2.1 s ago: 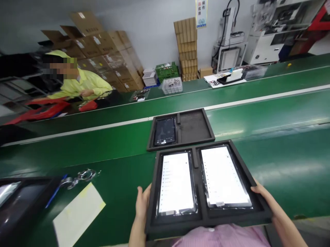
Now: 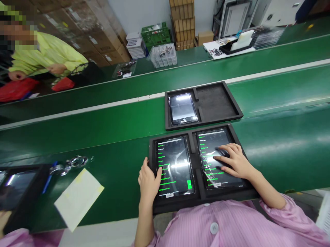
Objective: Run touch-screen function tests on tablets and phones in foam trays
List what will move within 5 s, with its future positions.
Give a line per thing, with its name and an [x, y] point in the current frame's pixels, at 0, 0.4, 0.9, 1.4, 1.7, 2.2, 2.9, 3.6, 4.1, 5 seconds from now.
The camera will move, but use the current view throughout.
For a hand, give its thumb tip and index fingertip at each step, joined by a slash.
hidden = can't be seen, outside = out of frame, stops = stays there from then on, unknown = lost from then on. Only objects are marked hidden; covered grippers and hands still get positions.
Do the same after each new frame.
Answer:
left hand: [158, 166]/[146, 158] [157, 165]/[145, 158] [156, 163]/[146, 156] [176, 146]/[179, 142] [180, 148]/[179, 150] [182, 152]/[177, 154] [181, 136]/[184, 136] [176, 139]/[180, 137] [178, 145]/[181, 135] [180, 142]/[183, 136]
right hand: [220, 166]/[215, 158] [217, 167]/[213, 156] [220, 163]/[216, 153] [220, 138]/[217, 135] [216, 136]/[214, 134] [224, 131]/[219, 137] [225, 130]/[223, 131] [212, 133]/[221, 127] [213, 141]/[220, 129] [231, 141]/[227, 135]

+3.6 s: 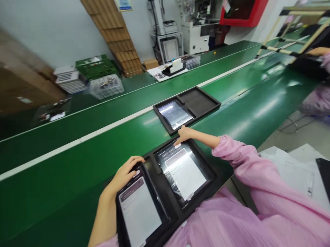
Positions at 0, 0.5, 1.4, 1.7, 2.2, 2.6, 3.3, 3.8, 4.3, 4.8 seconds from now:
left hand: [138, 169]/[144, 164] [144, 174]/[147, 160] [146, 169]/[148, 161] [152, 186]/[147, 159] [150, 193]/[147, 159] [152, 193]/[148, 160] [154, 179]/[155, 174] [148, 169]/[154, 171] stops
right hand: [174, 146]/[182, 137] [177, 153]/[181, 139] [192, 146]/[188, 142] [189, 154]/[187, 154] [190, 159]/[189, 163] [194, 148]/[190, 152] [197, 149]/[192, 149] [197, 148]/[190, 146] stops

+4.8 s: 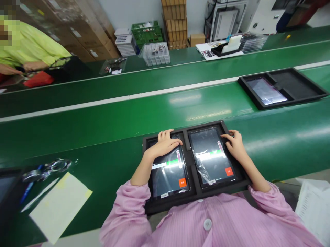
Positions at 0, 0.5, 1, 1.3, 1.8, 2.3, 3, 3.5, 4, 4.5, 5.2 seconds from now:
left hand: [177, 141]/[181, 145] [178, 143]/[181, 145] [178, 143]/[181, 145] [179, 142]/[181, 145] [179, 142]/[182, 145] [179, 141]/[182, 145] [179, 142]/[182, 145] [163, 171]/[172, 144] [156, 179]/[157, 151] [183, 146]/[180, 141] [182, 147]/[177, 136]
right hand: [228, 141]/[220, 137] [202, 176]/[209, 171] [206, 177]/[208, 179] [210, 175]/[207, 175] [203, 180]/[201, 186] [208, 174]/[204, 178] [204, 179]/[203, 187] [214, 176]/[210, 179] [215, 171]/[211, 173] [224, 138]/[218, 132] [225, 138]/[219, 134]

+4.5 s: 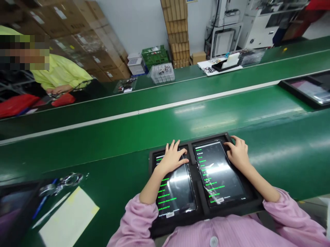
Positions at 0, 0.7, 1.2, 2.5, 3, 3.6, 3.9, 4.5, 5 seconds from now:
black foam tray with two tablets: [199, 181] [198, 181] [197, 177] [189, 148] [168, 127] stops
black foam tray with white-screen tablet: hidden hidden hidden [14, 157] [14, 157] [14, 157] [14, 157] [52, 149] [96, 141]
black tablet with dark screen: hidden hidden hidden [9, 155] [9, 155] [9, 155] [9, 155] [9, 155] [87, 140]
left hand: [188, 159]/[185, 154] [188, 160]/[183, 149] [182, 145]/[182, 141] [137, 136]/[136, 137] [129, 137]/[139, 137] [134, 137]/[144, 137] [136, 136]/[144, 137] [109, 147]/[97, 146] [111, 135]/[108, 137]
right hand: [230, 150]/[224, 144] [232, 150]/[225, 146] [226, 142]/[220, 137] [219, 124]/[219, 119] [204, 154]/[204, 156] [183, 142]/[185, 148] [179, 143]/[185, 149] [177, 145]/[182, 150] [177, 145]/[182, 149]

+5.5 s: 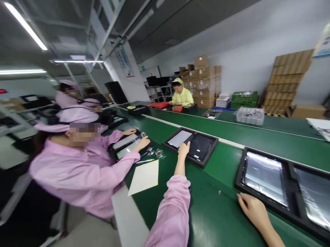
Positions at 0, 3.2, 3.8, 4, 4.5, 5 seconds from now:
black foam tray with white-screen tablet: [191, 145] [189, 164] [199, 148] [216, 156] outside outside
left hand: [190, 141]/[189, 143] outside [209, 166]/[212, 164] [221, 183]/[223, 183] [220, 239]/[221, 219] outside/[219, 229]

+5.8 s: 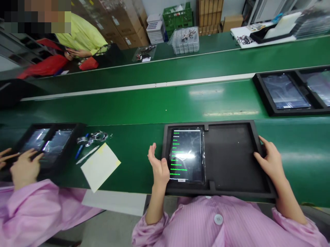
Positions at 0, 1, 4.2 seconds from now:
black foam tray with white-screen tablet: [215, 158] [215, 159] [206, 158]
left hand: [164, 157]/[152, 145] [175, 160]/[181, 154] [185, 147]/[202, 126]
right hand: [255, 151]/[256, 137] [255, 151]/[257, 137] [204, 150]/[190, 160]

